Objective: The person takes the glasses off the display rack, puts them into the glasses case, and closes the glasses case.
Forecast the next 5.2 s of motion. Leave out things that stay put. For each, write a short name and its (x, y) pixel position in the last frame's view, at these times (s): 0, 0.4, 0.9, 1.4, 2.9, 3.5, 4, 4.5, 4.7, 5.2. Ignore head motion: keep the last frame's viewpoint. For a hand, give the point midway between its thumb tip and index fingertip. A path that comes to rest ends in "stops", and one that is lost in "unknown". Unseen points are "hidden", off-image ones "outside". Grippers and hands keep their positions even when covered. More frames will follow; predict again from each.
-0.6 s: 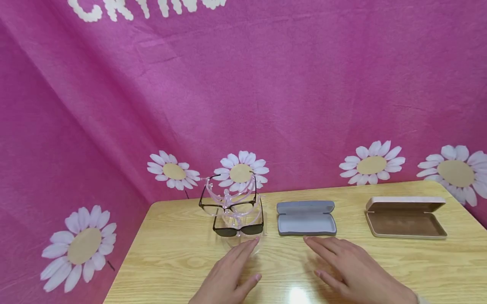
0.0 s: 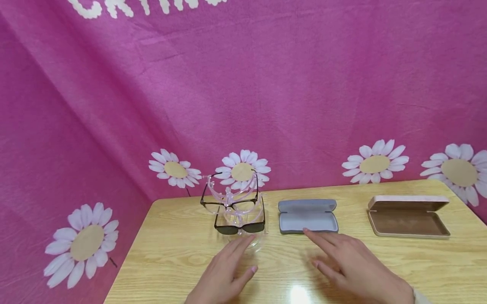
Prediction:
left hand: (260, 245) (256, 242) (253, 240) (249, 237) (234, 228) (224, 222) (218, 219) stops
right hand: (307, 241) (305, 238) (302, 234) (296, 231) (279, 220) (276, 218) (272, 217) (269, 214) stops

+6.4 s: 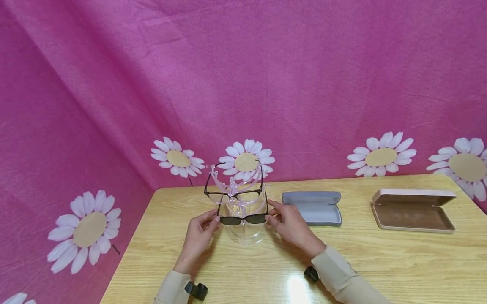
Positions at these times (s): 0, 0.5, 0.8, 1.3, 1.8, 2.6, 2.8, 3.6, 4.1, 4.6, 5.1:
black sunglasses: (243, 219) (243, 219) (244, 219) (246, 226) (255, 232) (268, 246) (272, 250) (291, 250) (307, 237) (322, 227) (329, 225)
left hand: (223, 211) (222, 211) (223, 211) (223, 217) (230, 222) (240, 230) (243, 232) (262, 231) (277, 219) (293, 209) (300, 207)
right hand: (268, 206) (269, 206) (270, 207) (272, 211) (281, 216) (292, 226) (296, 229) (320, 233) (335, 223) (350, 215) (358, 212)

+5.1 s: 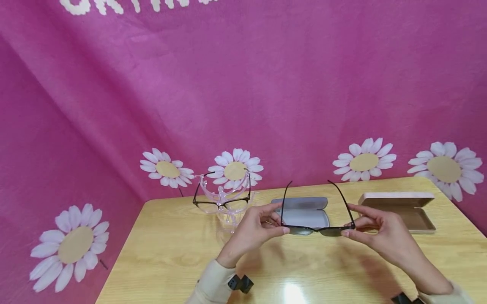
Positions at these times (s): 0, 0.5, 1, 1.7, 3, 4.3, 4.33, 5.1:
right hand: (344, 215) (348, 215) (345, 218) (343, 225) (343, 228) (344, 224) (344, 224) (346, 217)

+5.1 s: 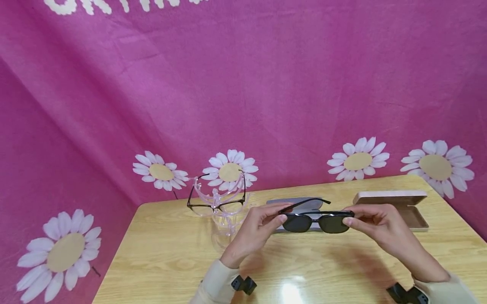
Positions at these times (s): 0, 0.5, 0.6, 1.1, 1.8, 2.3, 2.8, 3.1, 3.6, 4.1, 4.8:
black sunglasses: (316, 220) (321, 216) (322, 215) (328, 218) (346, 217) (361, 217) (383, 218) (388, 217) (389, 214) (394, 215) (392, 217)
left hand: (292, 208) (297, 205) (297, 205) (302, 209) (319, 211) (334, 212) (354, 212) (359, 210) stops
right hand: (342, 216) (347, 210) (347, 209) (352, 209) (367, 204) (379, 205) (402, 207) (409, 206) (411, 204) (414, 207) (413, 210)

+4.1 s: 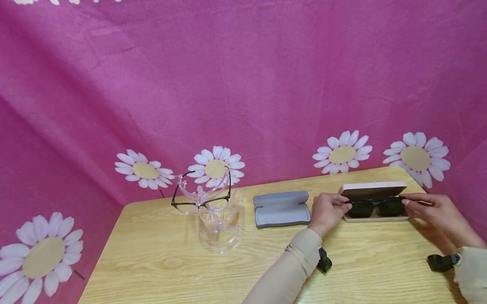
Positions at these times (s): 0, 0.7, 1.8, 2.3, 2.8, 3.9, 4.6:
left hand: (348, 200) (345, 199) (347, 203) (349, 205) (350, 213) (345, 205) (300, 204)
right hand: (395, 198) (394, 201) (398, 200) (397, 200) (395, 200) (397, 198) (363, 189)

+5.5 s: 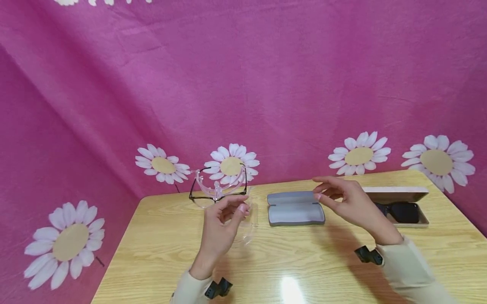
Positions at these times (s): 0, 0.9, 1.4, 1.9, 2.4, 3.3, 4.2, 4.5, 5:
thin-framed clear eyeglasses: (218, 197) (218, 197) (218, 197) (218, 198) (219, 198) (220, 201) (231, 222) (236, 228) (245, 239)
left hand: (251, 200) (182, 182) (195, 189) (200, 191) (201, 191) (198, 194) (206, 218) (209, 225) (216, 237)
right hand: (313, 187) (273, 187) (256, 184) (247, 187) (247, 186) (247, 189) (258, 203) (265, 207) (274, 213)

